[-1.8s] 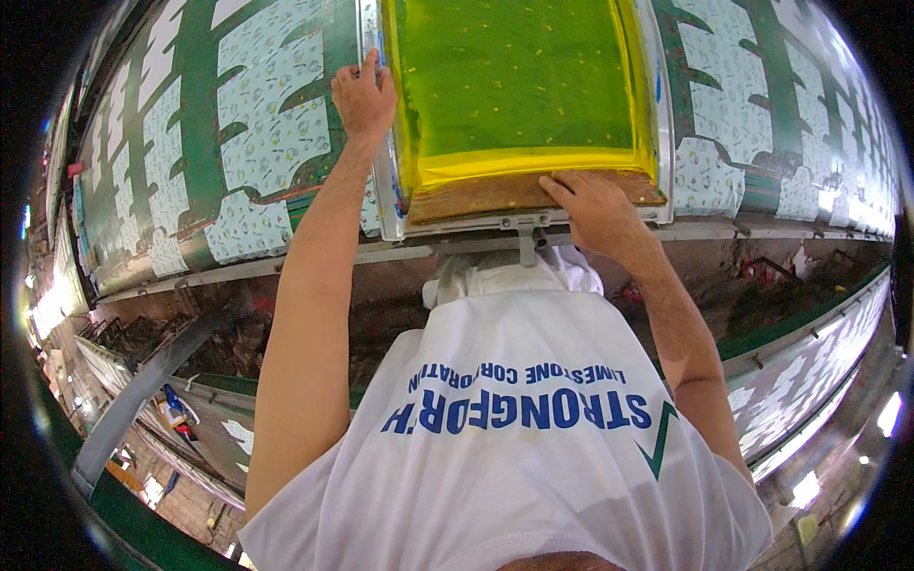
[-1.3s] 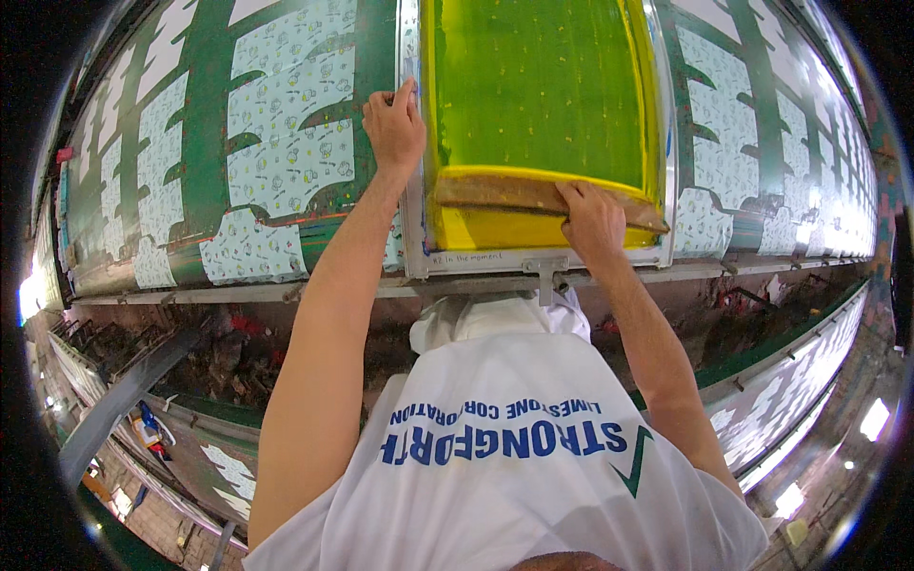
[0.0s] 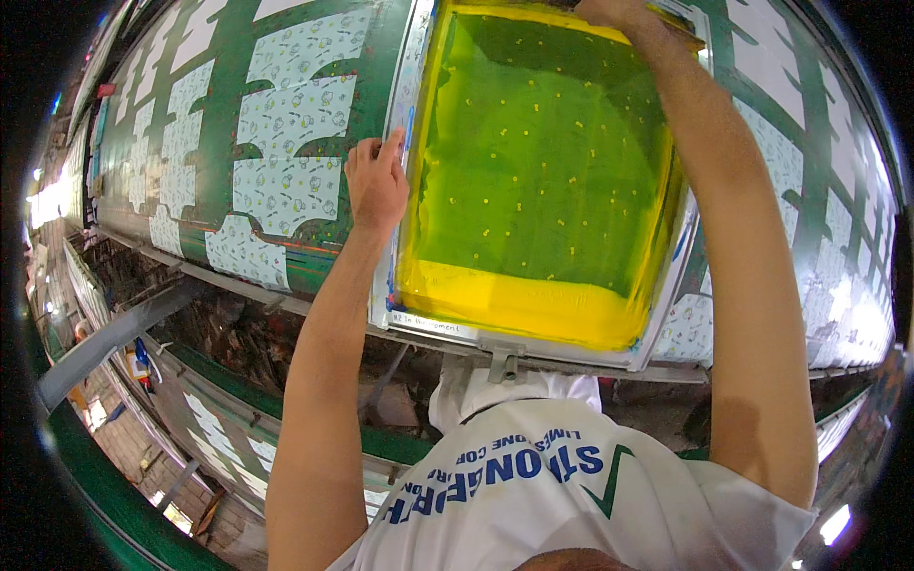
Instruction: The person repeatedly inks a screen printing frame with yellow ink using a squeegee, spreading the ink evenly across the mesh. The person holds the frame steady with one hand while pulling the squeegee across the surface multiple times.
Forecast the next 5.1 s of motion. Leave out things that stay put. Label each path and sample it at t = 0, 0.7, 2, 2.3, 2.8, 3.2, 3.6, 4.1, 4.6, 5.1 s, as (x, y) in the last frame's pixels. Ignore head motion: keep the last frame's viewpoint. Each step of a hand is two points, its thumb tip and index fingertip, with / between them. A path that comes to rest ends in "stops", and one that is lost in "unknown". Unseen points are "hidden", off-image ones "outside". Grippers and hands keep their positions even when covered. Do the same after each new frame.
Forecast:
screen printing frame with yellow-green mesh: (540, 168) (543, 181) (547, 183) (551, 165) (570, 151) (685, 194) (740, 229) (739, 233) (748, 237) (726, 230)
wooden squeegee: (583, 11) (528, 289) (510, 334) (510, 330) (510, 336) (627, 344) (699, 351) (694, 355) (702, 355) (714, 347)
left hand: (395, 155)/(400, 131) (408, 138)/(412, 116) (386, 144)/(383, 121) (390, 140)/(384, 117) (378, 131)/(372, 109) (510, 124)/(503, 96) (637, 175)/(633, 147) (637, 183)/(634, 158) (646, 189)/(644, 164) (660, 192)/(661, 170)
right hand: (585, 10)/(591, 2) (549, 302)/(542, 283) (640, 298)/(661, 276) (641, 282)/(666, 266) (663, 298)/(691, 275) (744, 303)/(758, 289) (774, 309)/(784, 298) (767, 312)/(779, 298) (760, 334)/(778, 318) (720, 366)/(723, 343)

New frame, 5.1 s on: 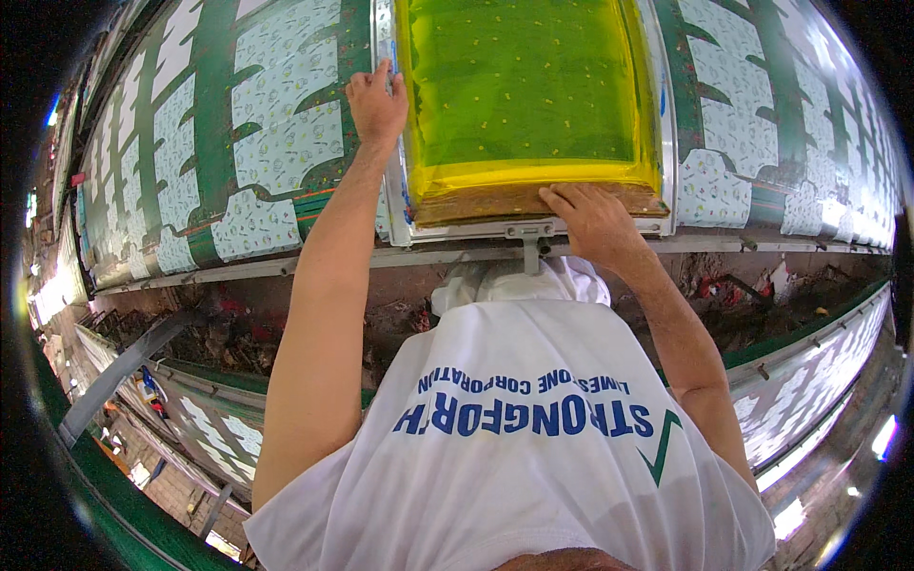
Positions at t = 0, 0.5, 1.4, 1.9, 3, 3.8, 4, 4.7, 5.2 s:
screen printing frame with yellow-green mesh: (520, 77) (518, 59) (513, 66) (516, 64) (521, 68) (528, 77) (522, 75) (533, 65) (541, 54)
wooden squeegee: (537, 203) (537, 148) outside outside (561, 102) (546, 202) (541, 213) (539, 227) (541, 236)
left hand: (399, 78)/(388, 61) (397, 81)/(395, 61) (382, 101)/(382, 74) (380, 108)/(381, 79) (387, 87)/(387, 62) (397, 71)/(388, 60) (389, 72)/(380, 61) (379, 78)/(368, 67) (367, 84)/(355, 72)
right hand: (568, 229)/(548, 194) (559, 159)/(545, 133) outside outside (570, 117)/(572, 106) (562, 206)/(555, 196) (554, 224)/(545, 203) (648, 151)/(667, 132) (657, 155)/(675, 134)

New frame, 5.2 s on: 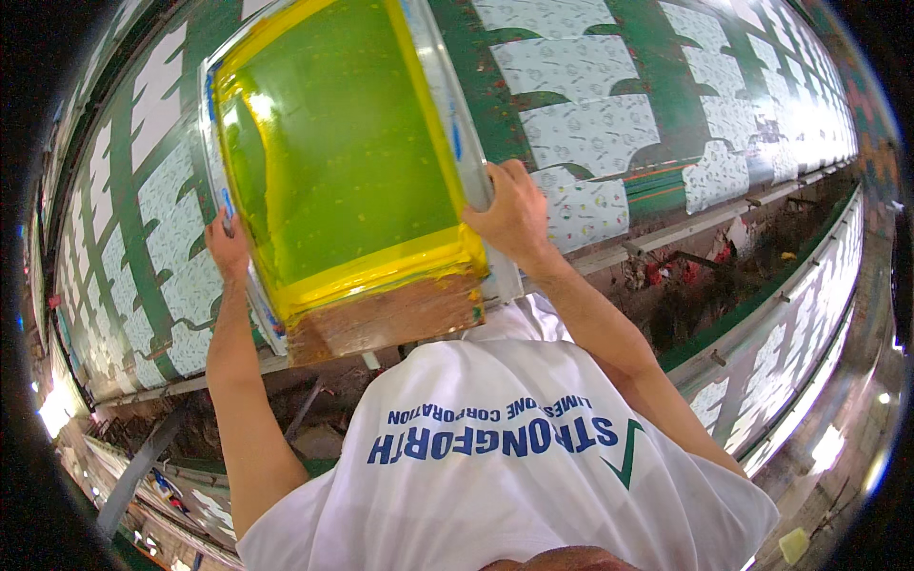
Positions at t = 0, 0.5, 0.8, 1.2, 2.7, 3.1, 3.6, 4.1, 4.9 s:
screen printing frame with yellow-green mesh: (343, 146) (476, 95) (559, 89) (575, 89) (567, 89) (562, 90) stops
wooden squeegee: (388, 318) (519, 263) (611, 235) (620, 235) (608, 190) (559, 48) outside outside (519, 24)
left hand: (233, 217)/(222, 208) (302, 153)/(287, 142) (412, 122)/(391, 110) (430, 118)/(409, 102) (458, 110)/(444, 93) (452, 117)/(443, 97) (446, 127)/(441, 103) (447, 128)/(442, 103) (437, 127)/(432, 104)
right hand: (472, 206)/(489, 173) (612, 149)/(624, 121) (670, 144)/(678, 123) (676, 151)/(683, 130) (625, 192)/(613, 174) (576, 58)/(564, 46) outside outside (537, 21)/(516, 14)

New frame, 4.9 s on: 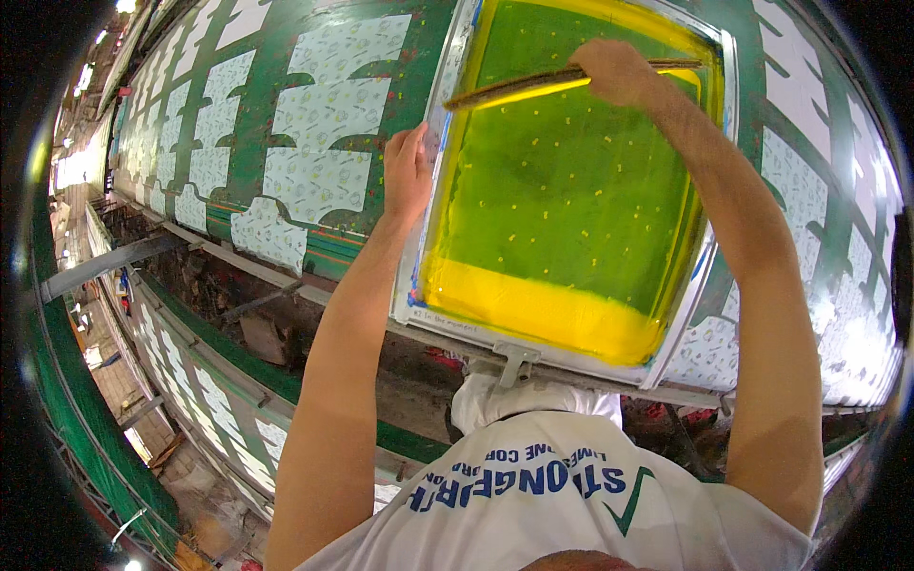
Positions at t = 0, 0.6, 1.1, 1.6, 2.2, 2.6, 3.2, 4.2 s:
screen printing frame with yellow-green mesh: (571, 174) (574, 178) (580, 180) (569, 172) (579, 171) (584, 170) (720, 215) (763, 253)
wooden squeegee: (574, 76) (555, 269) (554, 309) (536, 340) (530, 342) (528, 346) (652, 371) (706, 378)
left hand: (422, 147)/(427, 124) (454, 140)/(447, 115) (456, 138)/(453, 110) (439, 135)/(437, 112) (429, 140)/(427, 115) (420, 142)/(419, 118) (551, 144)/(553, 114) (665, 203)/(671, 179)
right hand: (596, 81)/(578, 64) (576, 281)/(566, 263) (569, 323)/(564, 306) (543, 356)/(538, 326) (667, 299)/(694, 284) (668, 306)/(694, 285) (765, 334)/(784, 313) (782, 341)/(799, 325)

